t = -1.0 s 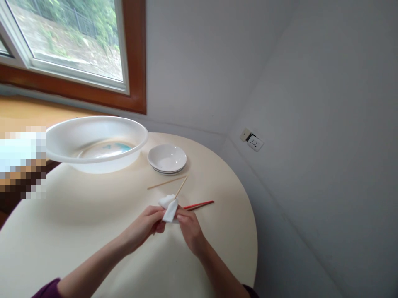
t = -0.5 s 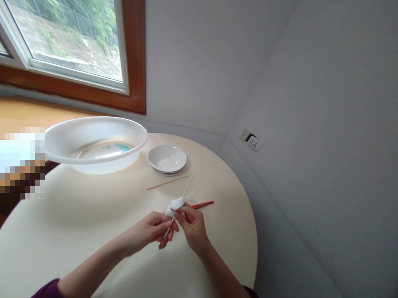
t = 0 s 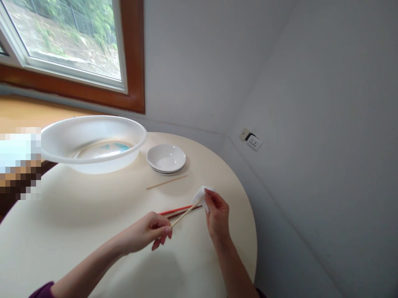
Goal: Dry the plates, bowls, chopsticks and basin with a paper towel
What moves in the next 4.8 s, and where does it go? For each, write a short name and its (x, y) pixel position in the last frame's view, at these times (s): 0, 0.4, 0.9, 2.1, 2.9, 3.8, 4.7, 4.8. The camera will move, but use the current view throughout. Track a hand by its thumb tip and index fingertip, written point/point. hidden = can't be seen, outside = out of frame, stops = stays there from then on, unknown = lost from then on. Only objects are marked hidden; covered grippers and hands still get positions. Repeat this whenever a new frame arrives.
white paper towel: (203, 196) (207, 196) (207, 201) (179, 186) (182, 188) (195, 190) (178, 196) (176, 194)
light wooden chopstick: (184, 215) (185, 214) (181, 217) (164, 194) (167, 209) stops
light wooden chopstick: (167, 182) (167, 182) (167, 182) (167, 182) (167, 182) (168, 184) (188, 190) (185, 188)
left hand: (175, 229)/(168, 244) (174, 231)/(163, 243) (167, 229)/(160, 242) (135, 182)/(139, 188) (149, 190)/(150, 184) (148, 190)/(153, 194) (167, 202)/(168, 209) (166, 199)/(166, 207)
right hand: (203, 194)/(203, 191) (213, 192)/(213, 188) (212, 193)/(213, 188) (180, 192)/(180, 194) (182, 195)/(177, 195) (197, 190)/(198, 179) (188, 192)/(184, 191) (186, 197)/(178, 192)

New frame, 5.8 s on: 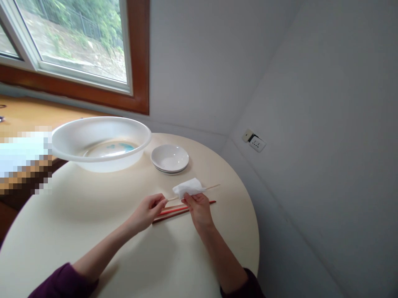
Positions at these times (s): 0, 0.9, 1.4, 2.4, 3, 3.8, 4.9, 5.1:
white paper towel: (188, 188) (198, 192) (181, 202) (177, 201) (209, 184) (200, 189) (205, 186) (199, 190)
light wooden chopstick: (190, 193) (170, 189) (155, 188) (182, 202) (175, 196) (178, 201) (167, 187) (159, 181)
left hand: (170, 200)/(160, 210) (144, 180)/(140, 195) (154, 186)/(156, 187) (170, 211)/(172, 220) (166, 203)/(160, 216) (167, 205)/(163, 217) (160, 194)/(163, 198) (158, 191)/(161, 195)
right hand: (184, 193)/(185, 191) (194, 196)/(190, 192) (180, 205)/(177, 209) (172, 204)/(175, 212) (205, 185)/(205, 195) (197, 190)/(199, 200) (200, 187)/(198, 192) (195, 191)/(194, 187)

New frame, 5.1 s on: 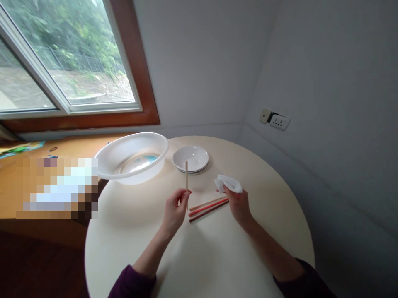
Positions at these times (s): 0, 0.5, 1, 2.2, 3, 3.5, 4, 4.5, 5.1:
white paper towel: (228, 184) (218, 198) (216, 200) (229, 195) (229, 193) (228, 191) (214, 189) (191, 198) (183, 195)
light wooden chopstick: (209, 203) (209, 203) (209, 203) (209, 203) (212, 202) (212, 202) (210, 204) (219, 198) (208, 204)
light wooden chopstick: (187, 183) (184, 196) (192, 194) (209, 200) (211, 200) (211, 200) (209, 203) (219, 197) (207, 204)
red and brown chopsticks: (210, 208) (210, 208) (210, 208) (210, 208) (214, 203) (214, 204) (214, 204) (222, 204) (214, 204)
left hand: (188, 192)/(192, 195) (196, 195)/(197, 199) (191, 192)/(192, 196) (192, 202)/(196, 205) (195, 212)/(198, 209) (195, 212)/(198, 209) (201, 211)/(201, 206) (193, 194)/(192, 198) (181, 188)/(180, 195)
right hand: (223, 185)/(222, 182) (219, 195)/(211, 192) (217, 196)/(209, 195) (234, 193)/(224, 194) (234, 193)/(224, 192) (231, 191)/(222, 190) (219, 192)/(218, 188) (199, 207)/(193, 198) (221, 206)/(211, 203)

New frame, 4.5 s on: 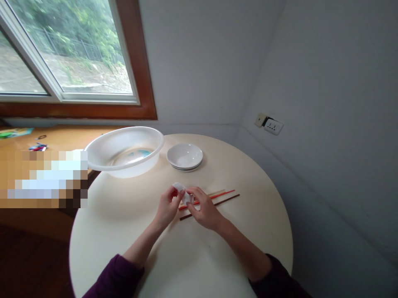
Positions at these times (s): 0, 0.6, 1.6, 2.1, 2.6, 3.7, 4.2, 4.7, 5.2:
white paper towel: (182, 194) (173, 191) (173, 191) (173, 191) (175, 191) (172, 191) (184, 197) (191, 196) (242, 196)
light wooden chopstick: (209, 195) (198, 201) (221, 187) (233, 175) (232, 174) (223, 177) stops
light wooden chopstick: (210, 194) (198, 200) (221, 187) (233, 174) (232, 174) (222, 176) stops
red and brown chopsticks: (212, 201) (204, 201) (225, 189) (235, 176) (234, 176) (225, 178) stops
left hand: (185, 190)/(183, 194) (173, 184)/(172, 191) (172, 185)/(171, 191) (173, 185)/(172, 191) (173, 185)/(172, 191) (176, 186)/(174, 191) (186, 192)/(185, 193) (190, 196)/(189, 198) (176, 185)/(172, 192)
right hand: (190, 203)/(184, 194) (211, 203)/(202, 200) (230, 189)/(224, 188) (241, 179)/(239, 178) (239, 181)/(238, 180) (229, 174)/(218, 171) (188, 193)/(183, 194) (195, 188)/(198, 190) (243, 185)/(243, 188)

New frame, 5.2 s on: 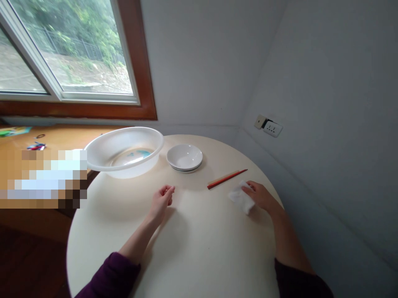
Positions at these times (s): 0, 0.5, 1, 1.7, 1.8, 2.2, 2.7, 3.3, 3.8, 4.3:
white paper towel: (242, 198) (250, 203) stops
stack of white dishes: (185, 156) (185, 156) (185, 156) (185, 156) (185, 156) (185, 156) (184, 156) (186, 156) (210, 144) (223, 152)
left hand: (176, 186)/(171, 193) (173, 184)/(170, 192) (167, 227)/(171, 199) (166, 232)/(171, 206) (166, 232)/(171, 206) (164, 203)/(159, 214) (183, 193)/(177, 201) stops
right hand: (242, 187)/(243, 190) (252, 187)/(255, 181) (189, 225)/(186, 200) (188, 228)/(185, 204) (188, 228)/(185, 204) (197, 190)/(191, 186) (189, 170)/(188, 169) (190, 169)/(191, 170) (210, 158)/(212, 159) (221, 164)/(223, 165)

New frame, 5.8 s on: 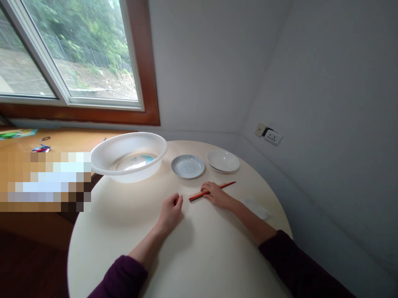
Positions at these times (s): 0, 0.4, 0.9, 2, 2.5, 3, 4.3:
white paper towel: (256, 207) (256, 207) (256, 207) (256, 207) (256, 207) (256, 207) (248, 205)
light wooden chopstick: (208, 191) (186, 198) (188, 197) (191, 165) (189, 156) hidden (190, 164)
light wooden chopstick: (208, 190) (186, 197) (188, 197) (191, 164) (189, 156) hidden (189, 164)
red and brown chopsticks: (211, 191) (189, 198) (190, 199) (192, 167) (190, 156) hidden (195, 164)
left hand: (181, 196)/(175, 206) (174, 192)/(171, 201) (174, 191)/(171, 201) (175, 192)/(171, 202) stops
right hand: (204, 195)/(201, 193) (178, 208)/(176, 194) (190, 201)/(194, 198) (200, 178)/(201, 179) (196, 162)/(196, 161) unknown

